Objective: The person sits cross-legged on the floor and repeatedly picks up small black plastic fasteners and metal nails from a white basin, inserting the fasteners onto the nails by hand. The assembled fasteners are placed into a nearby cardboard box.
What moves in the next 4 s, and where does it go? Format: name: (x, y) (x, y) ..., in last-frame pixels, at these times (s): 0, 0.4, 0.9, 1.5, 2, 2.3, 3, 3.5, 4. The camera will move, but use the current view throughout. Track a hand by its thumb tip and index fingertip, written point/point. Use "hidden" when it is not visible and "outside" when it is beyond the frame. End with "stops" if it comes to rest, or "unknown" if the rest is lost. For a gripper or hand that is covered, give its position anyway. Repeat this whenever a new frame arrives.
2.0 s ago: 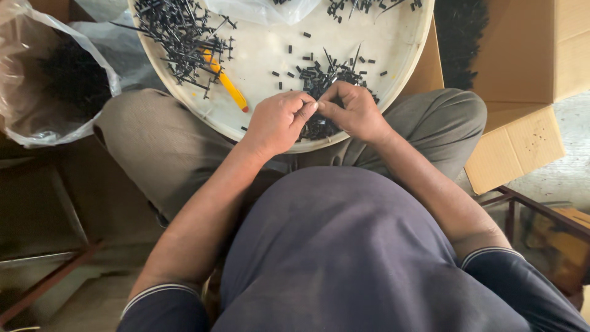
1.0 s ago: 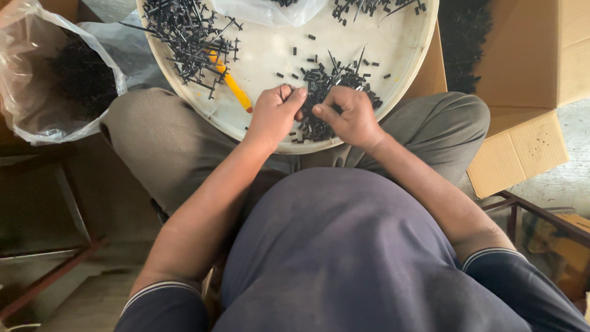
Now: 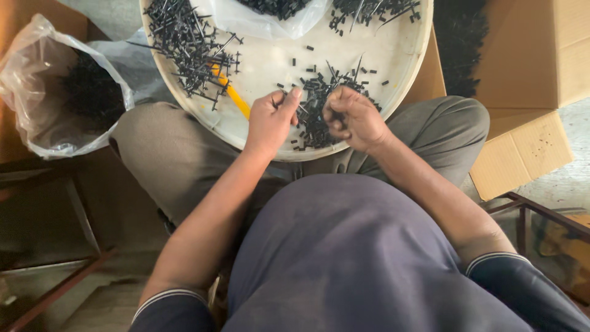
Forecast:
bunch of thin black plastic stems: (295, 103) (303, 102) (309, 103) (296, 103) (284, 102) (275, 97) (275, 111) (284, 113) (298, 108)
black plastic sprue with caps: (357, 73) (357, 73) (357, 73) (357, 73) (357, 73) (357, 73) (357, 73) (347, 78) (331, 91)
left hand: (297, 91)/(292, 114) (313, 98)/(298, 114) (318, 104)/(301, 117) (324, 112)/(308, 121) (295, 98)/(290, 117) (273, 81)/(275, 99) (278, 85)/(269, 99) (289, 90)/(296, 91) (311, 104)/(308, 102)
right hand: (331, 105)/(333, 106) (323, 107)/(322, 98) (320, 110)/(325, 117) (326, 104)/(329, 118) (310, 129)/(319, 125) (331, 109)/(335, 111) (366, 71)/(370, 89) (354, 79)/(361, 92) (332, 97)/(333, 102)

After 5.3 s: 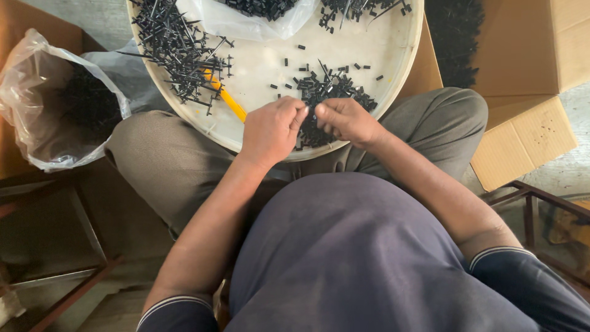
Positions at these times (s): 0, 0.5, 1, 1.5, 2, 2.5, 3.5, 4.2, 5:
bunch of thin black plastic stems: hidden hidden hidden (279, 102) hidden hidden hidden (188, 65) hidden
left hand: (305, 109)/(298, 111) (305, 106)/(298, 111) (303, 109)/(294, 116) (290, 94)/(285, 110) (310, 107)/(297, 117) (302, 104)/(290, 115) (307, 110)/(300, 117) (208, 55)/(196, 54) (297, 108)/(289, 96)
right hand: (317, 107)/(320, 124) (309, 111)/(318, 121) (310, 119)/(322, 120) (328, 96)/(326, 106) (315, 99)/(322, 108) (313, 113)/(316, 120) (315, 118)/(321, 122) (375, 88)/(372, 88) (349, 69)/(354, 88)

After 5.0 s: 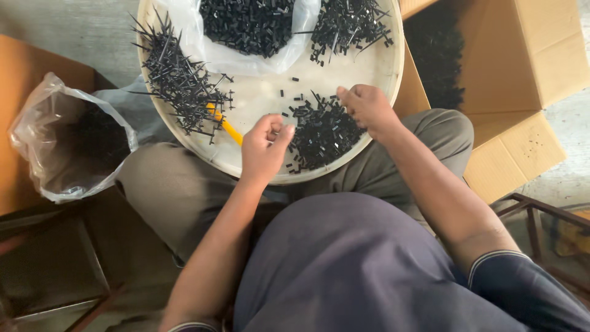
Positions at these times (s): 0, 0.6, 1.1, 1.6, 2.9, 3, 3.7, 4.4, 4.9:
left hand: (294, 124)/(287, 114) (303, 144)/(300, 141) (308, 159)/(306, 158) (315, 167)/(308, 166) (297, 141)/(290, 148) (304, 143)/(295, 150) (301, 140)/(293, 143) (306, 143)/(300, 143) (298, 110)/(293, 114)
right hand: (342, 87)/(349, 104) (311, 132)/(317, 138) (310, 148)/(312, 151) (315, 135)/(317, 147) (311, 142)/(311, 146) (305, 147)/(310, 150) (313, 138)/(314, 146) (304, 142)/(308, 151) (319, 106)/(317, 114)

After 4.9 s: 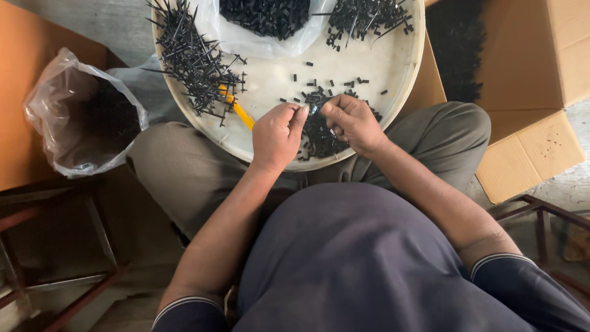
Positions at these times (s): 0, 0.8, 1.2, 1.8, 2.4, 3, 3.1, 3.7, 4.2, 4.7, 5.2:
bunch of black plastic sprues with caps: hidden (339, 34) (339, 34) (339, 34) (349, 38) (363, 86) (357, 89) (339, 111) (350, 103) hidden hidden
left hand: (306, 108)/(300, 113) (279, 104)/(276, 119) (214, 80)/(213, 78) (242, 94)/(211, 66) (246, 91)/(213, 65) (292, 109)/(275, 82) (317, 122)/(302, 91) (324, 119)/(319, 106) (313, 109)/(311, 109) (322, 121)/(322, 114) (324, 117)/(318, 114)
right hand: (327, 105)/(326, 112) (319, 131)/(329, 129) (378, 85)/(374, 88) (362, 100)/(357, 99) (345, 65)/(339, 47) (359, 93)/(367, 80) (354, 96)/(361, 83) (337, 119)/(341, 103) (341, 108)/(344, 95) (331, 114)/(328, 105) (340, 97)/(341, 113)

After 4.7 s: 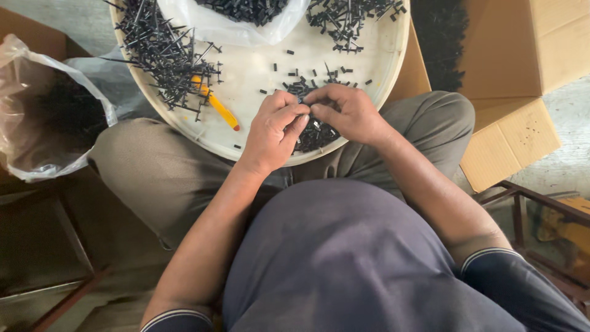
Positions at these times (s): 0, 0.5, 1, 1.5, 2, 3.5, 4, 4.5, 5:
left hand: (307, 118)/(306, 110) (309, 115)/(303, 111) (305, 112)/(300, 107) (307, 115)/(300, 116) (297, 101)/(290, 109) (309, 111)/(298, 117) (298, 101)/(290, 106) (300, 102)/(291, 106) (311, 110)/(301, 112)
right hand: (316, 110)/(312, 100) (326, 91)/(326, 108) (310, 112)/(313, 114) (312, 128)/(316, 125) (309, 122)/(315, 116) (318, 97)/(321, 110) (338, 95)/(329, 105) (338, 98)/(327, 108) (313, 114)/(312, 125)

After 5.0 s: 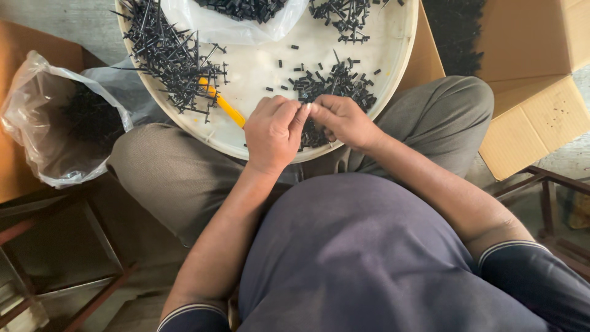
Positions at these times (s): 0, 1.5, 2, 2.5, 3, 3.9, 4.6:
black plastic sprue with caps: (339, 65) (328, 80) (309, 98) (274, 103) (307, 105) (279, 101) (287, 109)
left hand: (309, 105)/(299, 108) (308, 110)/(298, 94) (300, 102)/(298, 99) (284, 94)/(287, 95) (305, 108)/(304, 105) (289, 98)/(291, 108) (301, 103)/(298, 109)
right hand: (314, 108)/(314, 120) (335, 83)/(339, 82) (328, 92)/(327, 99) (340, 85)/(344, 88) (314, 95)/(324, 102) (312, 113)/(321, 112) (313, 103)/(319, 108)

